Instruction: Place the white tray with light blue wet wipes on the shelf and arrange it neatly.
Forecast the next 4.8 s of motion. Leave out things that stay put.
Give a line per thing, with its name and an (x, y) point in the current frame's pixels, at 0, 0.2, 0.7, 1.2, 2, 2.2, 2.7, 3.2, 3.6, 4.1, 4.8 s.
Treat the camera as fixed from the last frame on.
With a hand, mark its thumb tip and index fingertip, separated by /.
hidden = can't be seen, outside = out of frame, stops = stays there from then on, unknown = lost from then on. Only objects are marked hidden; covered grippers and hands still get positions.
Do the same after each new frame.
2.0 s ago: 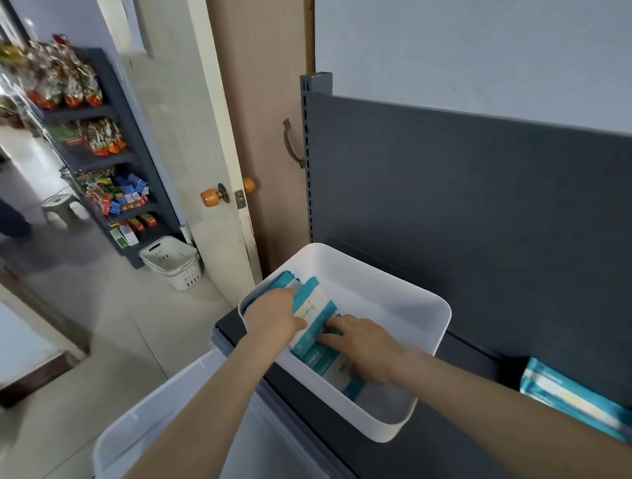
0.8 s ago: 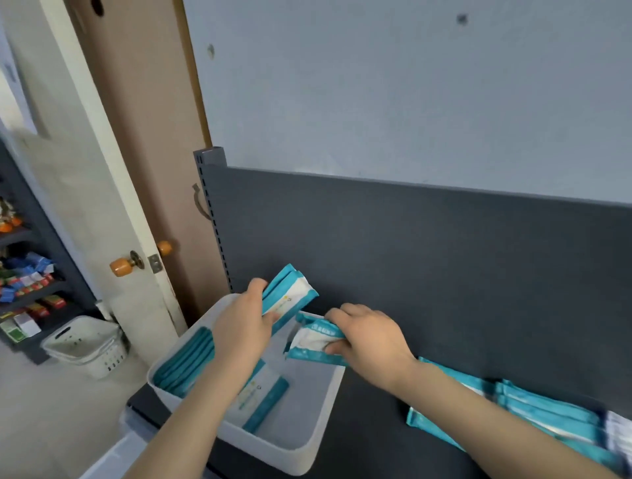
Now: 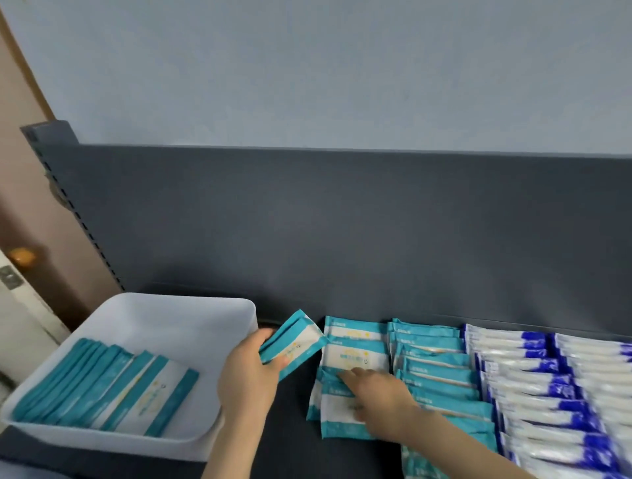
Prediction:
bunch of teal wet wipe packs: (293, 344) (300, 353) (347, 399) (359, 412) (358, 418) (360, 418) (364, 433) (350, 433) stops
bunch of teal wet wipe packs: (351, 405) (355, 373) (350, 353) (357, 362) (355, 365) (354, 366) (359, 370) (357, 363) stops
bunch of teal wet wipe packs: (153, 397) (153, 397) (153, 397) (153, 397) (153, 397) (153, 397) (153, 397) (153, 397) (153, 397) (138, 406) (179, 335)
bunch of teal wet wipe packs: (101, 387) (101, 387) (101, 387) (101, 387) (101, 387) (101, 387) (101, 387) (101, 387) (101, 387) (105, 375) (142, 389)
left hand: (283, 350)/(270, 326) (288, 359)/(280, 334) (344, 396)/(339, 357) (349, 403)/(332, 353) (350, 411)/(339, 366) (348, 408)/(335, 360) (353, 407)/(344, 369) (154, 378)/(155, 357) (68, 392)/(66, 369) (100, 379)/(91, 364) (143, 403)/(112, 385)
right hand: (358, 399)/(343, 373) (356, 368)/(343, 343) (348, 353)/(351, 342) (357, 363)/(355, 343) (379, 345)/(344, 335) (379, 343)/(344, 332) (372, 342)/(351, 335) (233, 351)/(212, 345) (160, 398)/(113, 381) (175, 412)/(159, 397) (184, 351)/(199, 326)

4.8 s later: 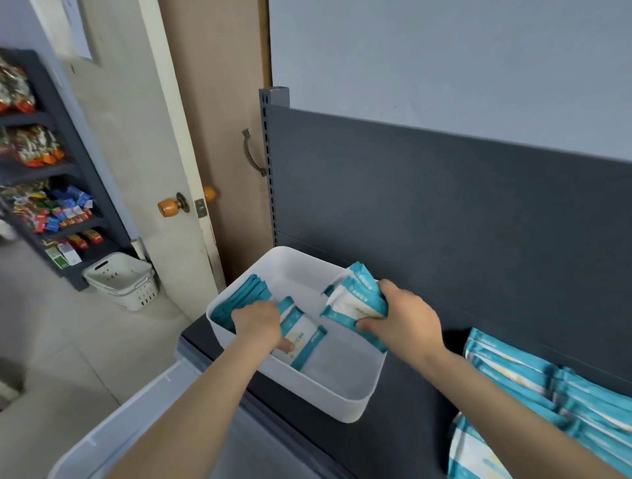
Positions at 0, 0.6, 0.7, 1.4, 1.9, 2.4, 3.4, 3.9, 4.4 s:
bunch of teal wet wipe packs: (357, 303) (495, 425) (506, 463) (520, 465) (507, 439) (514, 451) stops
bunch of teal wet wipe packs: (296, 334) (354, 317) (376, 311) (454, 432) outside outside outside outside outside
left hand: (296, 346)/(275, 321) (353, 319)/(338, 305) (372, 313)/(358, 299) (445, 430)/(449, 410) outside/(488, 455) outside/(510, 472) outside outside/(469, 475) outside/(464, 445)
right hand: (356, 319)/(375, 301) (487, 416)/(506, 414) (495, 455)/(509, 445) (509, 459)/(502, 415) (529, 461)/(514, 428) (540, 460)/(518, 419) outside outside/(497, 470) outside/(508, 468)

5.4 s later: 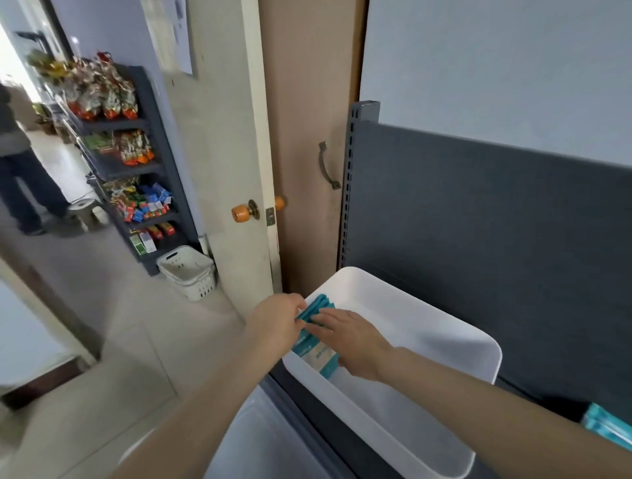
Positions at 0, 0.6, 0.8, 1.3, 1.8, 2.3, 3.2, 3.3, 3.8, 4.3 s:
bunch of teal wet wipe packs: (322, 354) (359, 346) (401, 338) (610, 411) outside outside outside outside outside outside
bunch of teal wet wipe packs: (310, 312) (321, 326) (324, 325) (398, 313) outside outside outside outside outside outside
left hand: (304, 314)/(305, 301) (307, 317)/(306, 310) (310, 323)/(310, 315) (396, 311)/(390, 295) outside outside outside outside outside outside
right hand: (336, 358)/(305, 320) (378, 346)/(374, 331) (415, 342)/(422, 326) (601, 427)/outside outside outside outside outside outside outside

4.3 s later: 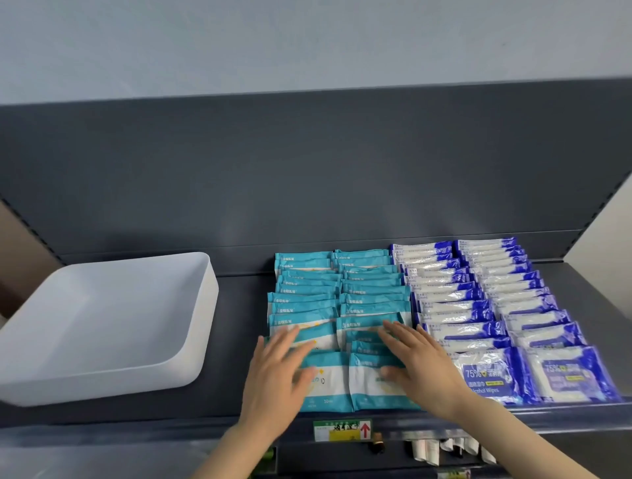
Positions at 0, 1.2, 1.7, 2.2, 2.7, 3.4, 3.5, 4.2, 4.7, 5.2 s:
white plastic tray: (111, 325) (111, 325) (111, 325) (106, 337) (50, 362) outside outside outside outside outside
left hand: (315, 363)/(312, 334) (205, 306)/(189, 276) (125, 365)/(130, 364) (88, 389)/(60, 375) outside unknown
right hand: (379, 362)/(377, 321) (312, 296)/(310, 266) (207, 295)/(209, 269) (197, 277)/(176, 277) (161, 292)/(122, 288) outside outside outside outside outside

